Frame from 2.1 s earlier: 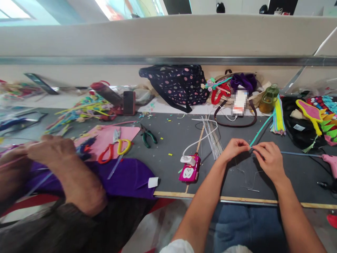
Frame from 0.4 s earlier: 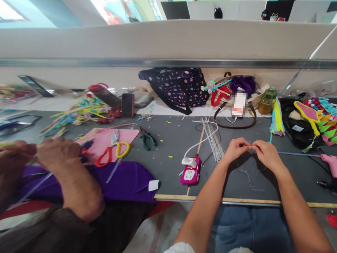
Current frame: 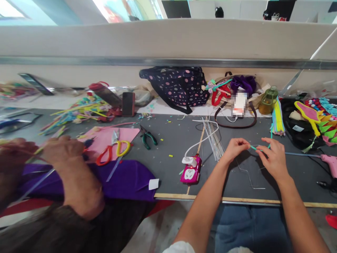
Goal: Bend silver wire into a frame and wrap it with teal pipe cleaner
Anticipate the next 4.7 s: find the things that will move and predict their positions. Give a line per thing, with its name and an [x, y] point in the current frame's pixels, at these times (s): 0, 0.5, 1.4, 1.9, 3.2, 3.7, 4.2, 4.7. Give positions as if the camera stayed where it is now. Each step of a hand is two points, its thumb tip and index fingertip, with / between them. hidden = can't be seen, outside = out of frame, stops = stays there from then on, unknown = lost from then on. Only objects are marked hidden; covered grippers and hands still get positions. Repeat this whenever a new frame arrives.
bent silver wire frame: [251, 166] [251, 164] [251, 167] [253, 165] [251, 161] [252, 158] [254, 156] [253, 168]
teal pipe cleaner: [269, 147] [266, 155] [278, 164] [288, 172] [253, 158] [262, 167] [280, 173] [268, 183]
left hand: [251, 146]/[249, 147] [251, 146]/[249, 147] [250, 148]/[251, 149] [248, 146]/[249, 148] [247, 141]/[248, 143] [245, 140]/[246, 142] [244, 138]/[244, 140] [254, 149]/[252, 149]
right hand: [259, 150]/[257, 149] [256, 151]/[256, 152] [255, 152]/[255, 157] [257, 153]/[257, 155] [253, 157]/[253, 160] [258, 167]/[258, 172] [291, 195]/[283, 202] [261, 154]/[257, 151]

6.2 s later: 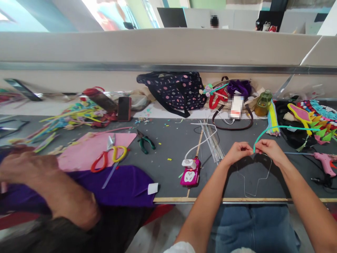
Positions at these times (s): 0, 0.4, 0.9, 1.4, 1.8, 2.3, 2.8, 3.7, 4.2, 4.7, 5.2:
teal pipe cleaner: [279, 126] [270, 117] [269, 136] [275, 164] [277, 165] [277, 165] [277, 163] stops
left hand: [255, 154]/[253, 154] [253, 151]/[251, 152] [254, 150]/[250, 151] [254, 147]/[251, 149] [255, 149]/[253, 149] [254, 150]/[254, 149] [252, 148]/[252, 153] [253, 149]/[252, 151] [251, 148]/[252, 154] [252, 150]/[251, 154] [253, 153]/[251, 156]
right hand: [254, 145]/[256, 149] [256, 150]/[255, 147] [255, 149]/[252, 148] [255, 148]/[253, 150] [256, 148]/[255, 150] [257, 148]/[256, 150] [256, 151]/[254, 152] [256, 150]/[255, 152] [255, 152]/[253, 153] stops

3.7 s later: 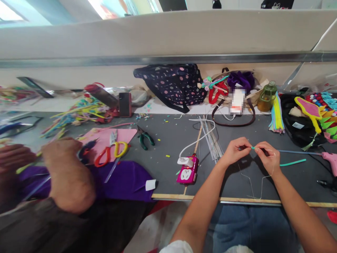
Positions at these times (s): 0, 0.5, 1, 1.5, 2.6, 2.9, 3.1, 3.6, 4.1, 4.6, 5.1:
bent silver wire frame: [256, 171] [256, 172] [255, 173] [255, 174] [256, 170] [257, 170] [257, 169] [254, 165] [254, 167] [252, 164] [252, 164]
teal pipe cleaner: [278, 164] [277, 164] [276, 163] [277, 163] [278, 163] [278, 163] [278, 163] [277, 163] [277, 163] [273, 158] [270, 176]
left hand: [252, 149]/[252, 150] [250, 147]/[251, 154] [251, 150]/[250, 153] [252, 153]/[250, 156] [251, 149]/[252, 149] [251, 148]/[251, 151] [251, 147]/[251, 151] [252, 146]/[251, 148] [252, 146]/[253, 147] [249, 145]/[249, 145] [248, 144]/[249, 145]

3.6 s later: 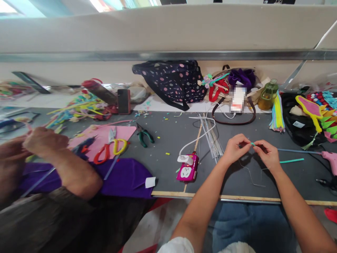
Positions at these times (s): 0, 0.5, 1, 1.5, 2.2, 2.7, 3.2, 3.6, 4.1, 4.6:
teal pipe cleaner: [277, 162] [277, 162] [273, 157] [270, 175] [262, 170] [266, 167] [256, 159] [253, 164] [256, 176] [264, 181]
left hand: [252, 144]/[251, 146] [253, 145]/[253, 146] [249, 143]/[249, 144] [248, 142]/[250, 143] [248, 142]/[249, 144] [247, 142]/[249, 144] [247, 142]/[249, 144] [245, 141]/[247, 142] [248, 144]/[250, 145] [252, 148]/[252, 148]
right hand: [254, 147]/[253, 146] [253, 148]/[252, 148] [260, 150]/[258, 148] [256, 153]/[255, 154] [255, 153]/[254, 158] [251, 157]/[254, 160] [256, 160]/[250, 154] [255, 184]/[245, 178] [264, 179]/[256, 176] [258, 151]/[256, 147]

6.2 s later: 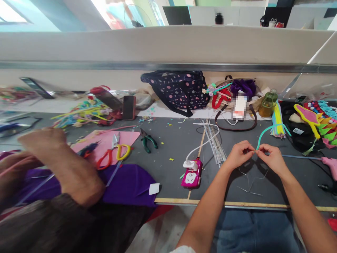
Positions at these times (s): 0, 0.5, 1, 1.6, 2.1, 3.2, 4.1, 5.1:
teal pipe cleaner: [271, 127] [281, 135] [281, 133] [275, 127] [277, 125] [271, 170] [268, 185] [278, 191]

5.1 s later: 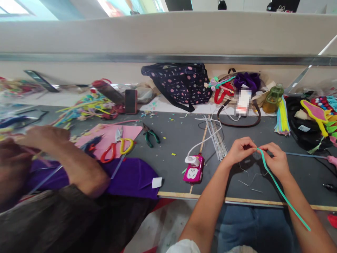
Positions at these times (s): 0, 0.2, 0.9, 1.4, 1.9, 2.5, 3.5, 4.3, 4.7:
teal pipe cleaner: [281, 190] [282, 191] [284, 194] [282, 192] [281, 186] [288, 188] [292, 168] [298, 159] [275, 137]
right hand: [259, 151]/[259, 152] [259, 151]/[259, 153] [259, 150]/[260, 153] [260, 150]/[260, 155] [262, 149]/[262, 147] [261, 153]/[256, 153] [262, 149]/[257, 144] [261, 152]/[259, 148] [262, 148]/[263, 155]

